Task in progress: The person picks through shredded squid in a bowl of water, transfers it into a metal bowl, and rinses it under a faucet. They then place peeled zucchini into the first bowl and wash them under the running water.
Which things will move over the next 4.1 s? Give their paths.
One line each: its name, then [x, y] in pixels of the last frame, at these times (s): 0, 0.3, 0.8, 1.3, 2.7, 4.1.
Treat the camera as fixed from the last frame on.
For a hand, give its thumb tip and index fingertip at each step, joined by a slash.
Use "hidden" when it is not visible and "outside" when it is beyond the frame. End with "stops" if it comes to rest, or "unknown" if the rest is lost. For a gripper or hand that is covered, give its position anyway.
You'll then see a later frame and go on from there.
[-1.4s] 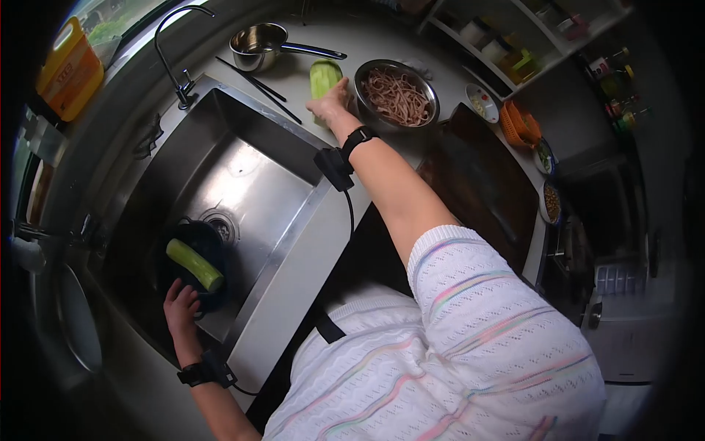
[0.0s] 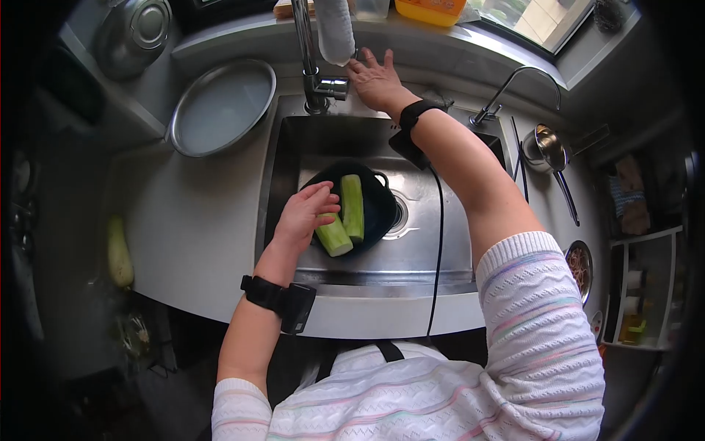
left hand: [325, 187]/[332, 186] [319, 169]/[335, 175] [333, 150]/[345, 156] [345, 176]/[346, 166] [299, 248]/[301, 229] [299, 261]/[301, 245]
right hand: [359, 81]/[350, 71] [340, 149]/[338, 153] [333, 158]/[334, 165] [338, 181]/[339, 180] [404, 130]/[403, 112] [358, 215]/[362, 191]

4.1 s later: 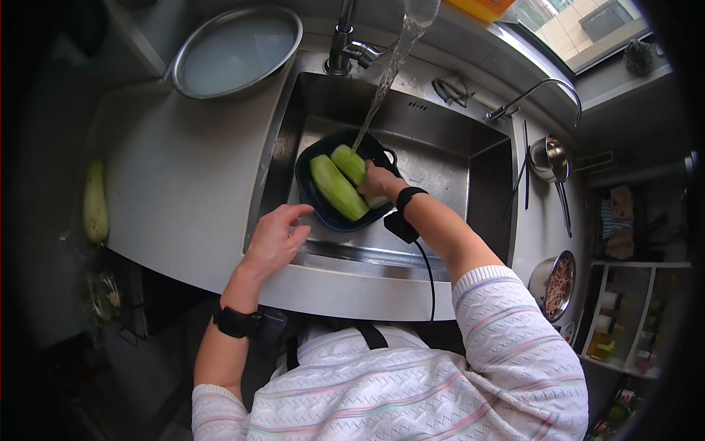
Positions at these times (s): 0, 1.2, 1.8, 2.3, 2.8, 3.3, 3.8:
left hand: [303, 228]/[307, 211] [317, 227]/[318, 210] [318, 228]/[320, 212] [309, 234]/[309, 217] [300, 238]/[300, 220] [297, 234]/[299, 221] [295, 239]/[300, 228]
right hand: [359, 188]/[367, 163] [359, 189]/[366, 183] [348, 143]/[347, 147] [401, 77]/[397, 74] [393, 52]/[392, 45] stops

